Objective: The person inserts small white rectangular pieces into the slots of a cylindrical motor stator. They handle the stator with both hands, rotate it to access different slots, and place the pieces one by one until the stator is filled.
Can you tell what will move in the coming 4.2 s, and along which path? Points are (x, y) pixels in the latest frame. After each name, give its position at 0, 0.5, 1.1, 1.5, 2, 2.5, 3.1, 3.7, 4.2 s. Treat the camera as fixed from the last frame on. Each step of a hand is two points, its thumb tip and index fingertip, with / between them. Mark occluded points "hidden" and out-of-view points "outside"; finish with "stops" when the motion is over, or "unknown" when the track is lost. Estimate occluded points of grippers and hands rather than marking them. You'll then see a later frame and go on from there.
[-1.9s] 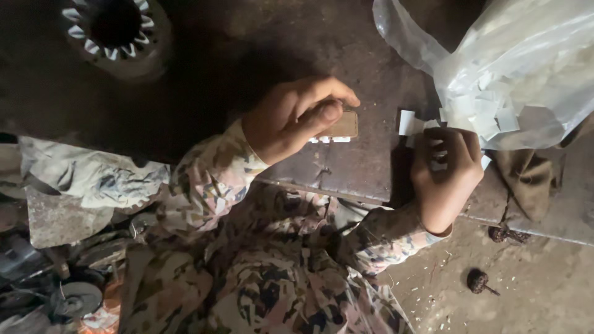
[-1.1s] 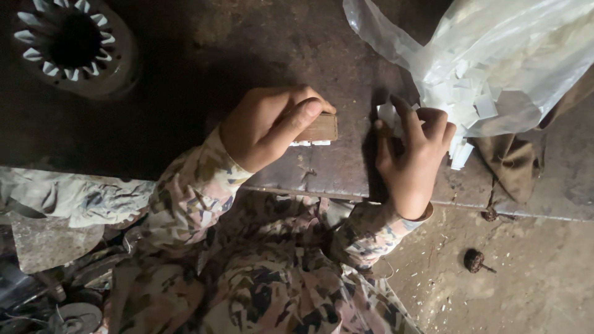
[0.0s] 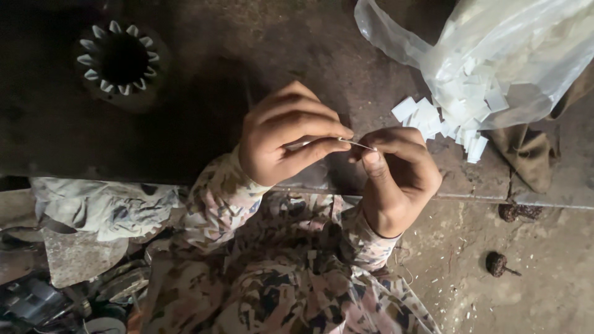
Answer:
small brown slotted motor stator: (302, 142) (302, 142) (302, 142) (302, 142) (279, 96) (283, 97) (287, 98) (288, 100) (281, 96)
small white rectangular piece: (357, 144) (340, 133) (344, 131) (346, 129) (314, 127) (296, 125) (294, 129) (293, 132) hidden
left hand: (343, 149)/(342, 130) (327, 131)/(317, 134) (301, 143)/(282, 139) (318, 136)/(316, 119) (297, 77)/(291, 63) (295, 85)/(292, 77) (299, 93)/(299, 78) (297, 89)/(298, 77) (294, 87)/(295, 76)
right hand: (370, 152)/(373, 148) (360, 136)/(366, 136) (317, 150)/(325, 134) (335, 140)/(340, 141) (326, 138)/(324, 126) (301, 134)/(306, 126) (299, 135)/(301, 125) (288, 138)/(304, 129) (292, 136)/(295, 126)

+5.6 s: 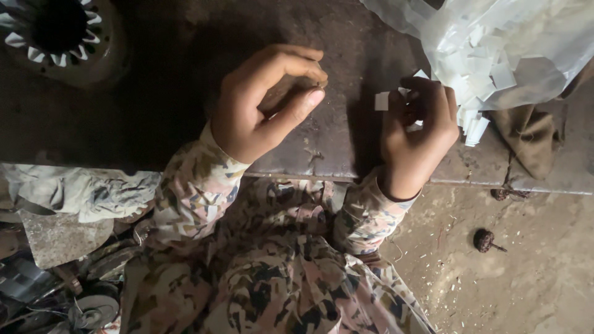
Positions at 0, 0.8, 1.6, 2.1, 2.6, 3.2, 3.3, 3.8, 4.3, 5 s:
small brown slotted motor stator: (290, 94) (311, 100) (311, 100) (311, 100) (311, 100) (311, 100) (311, 100) (311, 100) (311, 100) (264, 88)
small white rectangular piece: (383, 101) (349, 114) (338, 137) (339, 137) (334, 145) (295, 161) (296, 158) (305, 146) (312, 134) (286, 120)
left hand: (317, 94)/(316, 80) (291, 140)/(284, 126) (330, 136)/(318, 121) (327, 132)/(317, 115) (325, 152)/(315, 150) (292, 172)/(277, 170) (293, 170)/(276, 170) (270, 153)/(257, 153) (283, 115)/(278, 118) (291, 79)/(284, 51)
right hand: (397, 99)/(408, 86) (367, 122)/(377, 115) (349, 149)/(348, 133) (351, 147)/(362, 136) (351, 148)/(359, 146) (311, 179)/(316, 169) (310, 177)/(318, 169) (300, 175)/(299, 152) (317, 144)/(327, 133) (296, 132)/(295, 118)

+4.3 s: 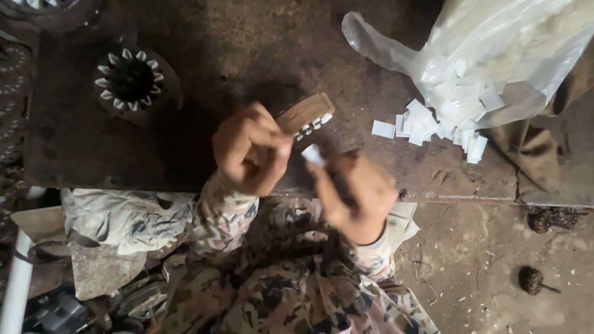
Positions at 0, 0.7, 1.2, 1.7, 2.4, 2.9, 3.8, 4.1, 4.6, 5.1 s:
small brown slotted motor stator: (305, 117) (273, 116) (269, 115) (270, 121) (268, 122) (272, 143) (345, 104) (341, 98) stops
small white rectangular piece: (313, 155) (293, 149) (287, 145) hidden hidden hidden hidden hidden hidden hidden
left hand: (288, 138)/(285, 140) (295, 113)/(289, 93) (285, 104)/(284, 91) (297, 116)/(292, 101) (279, 108)/(277, 97) (284, 129)/(282, 123) (355, 100)/(360, 91) stops
right hand: (317, 163)/(325, 153) (302, 158)/(300, 147) (293, 154)/(294, 147) (295, 168)/(292, 154) (282, 160)/(283, 151) (283, 162)/(292, 153) (338, 143)/(340, 130) (340, 136)/(339, 125) (342, 137)/(338, 126) (340, 144)/(331, 130)

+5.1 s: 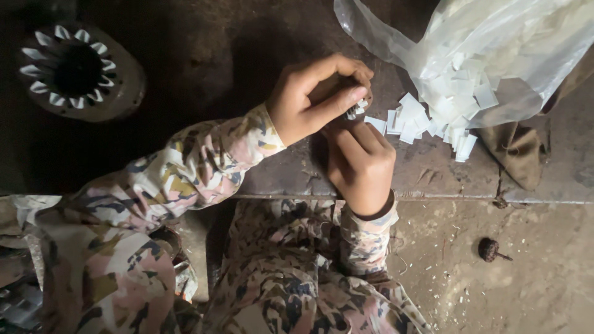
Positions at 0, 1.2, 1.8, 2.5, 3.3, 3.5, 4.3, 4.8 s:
small brown slotted motor stator: (342, 97) (338, 99) (338, 106) (326, 106) (326, 106) (326, 106) (307, 100) (303, 98)
small white rectangular piece: (375, 125) hidden hidden (388, 115) (366, 116) (361, 122) (340, 120) (332, 118)
left hand: (358, 93)/(362, 79) (351, 100)/(352, 84) (356, 117)/(360, 102) (372, 123)/(374, 107) (359, 127)/(339, 113) (349, 128)/(351, 102) (349, 74)/(348, 77) (341, 69)/(339, 73)
right hand: (336, 142)/(327, 127) (371, 145)/(374, 133) (352, 194)/(345, 183) (400, 128)/(405, 121) (378, 121)/(390, 122) (351, 124)/(375, 109) (352, 131)/(347, 121) (317, 120)/(319, 112)

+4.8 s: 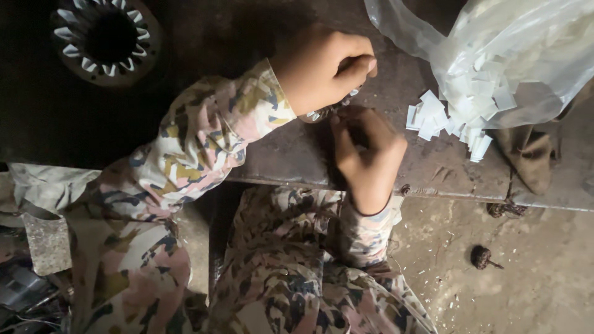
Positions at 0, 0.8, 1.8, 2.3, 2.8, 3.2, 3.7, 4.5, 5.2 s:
small brown slotted motor stator: (332, 95) (331, 91) (331, 93) (348, 87) (368, 99) (365, 100) (349, 99) stops
small white rectangular piece: (355, 117) (341, 110) (334, 115) hidden hidden hidden hidden hidden hidden
small white rectangular piece: hidden hidden hidden hidden hidden hidden (467, 120) (406, 101) (404, 108)
left hand: (372, 66)/(369, 69) (369, 61)/(366, 64) (369, 75)/(364, 71) (373, 86)/(368, 84) (388, 112)/(384, 105) (383, 114)/(381, 107) (393, 125)/(389, 116) (387, 109)/(401, 80) (382, 118)/(360, 108)
right hand: (340, 117)/(344, 109) (344, 140)/(350, 126) (337, 119)/(351, 116) (340, 121)/(355, 115) (434, 106)/(456, 101) (444, 111)/(457, 107) (458, 124)/(482, 110) (399, 113)/(429, 109) (423, 120)/(430, 120)

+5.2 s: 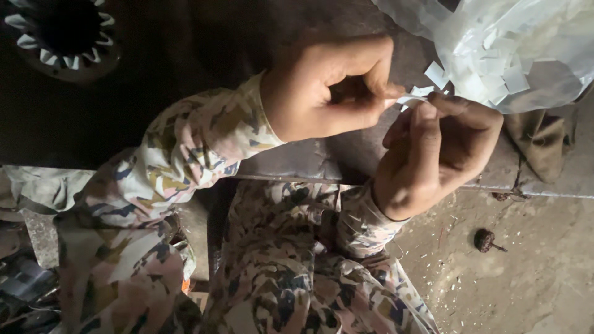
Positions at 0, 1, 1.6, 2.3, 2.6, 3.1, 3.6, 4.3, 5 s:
small brown slotted motor stator: (347, 91) (347, 91) (305, 86) (333, 88) (306, 81) (311, 83) (325, 79) (299, 73) (308, 62)
small white rectangular piece: (410, 99) (444, 91) (317, 109) (320, 105) (322, 104) hidden hidden hidden hidden
left hand: (385, 110)/(361, 101) (378, 103)/(372, 88) (341, 48)/(339, 50) (372, 84)/(360, 80) (356, 42)/(345, 48) (357, 49)/(350, 50) (362, 62)/(351, 62) (332, 59)/(316, 34) (335, 58)/(337, 36)
right hand: (431, 112)/(439, 111) (440, 86)/(459, 88) (321, 120)/(330, 112) (327, 123)/(331, 115) (333, 125)/(334, 115) (326, 120)/(327, 108) (320, 105)/(344, 97) (336, 107)/(352, 93) (424, 128)/(443, 109)

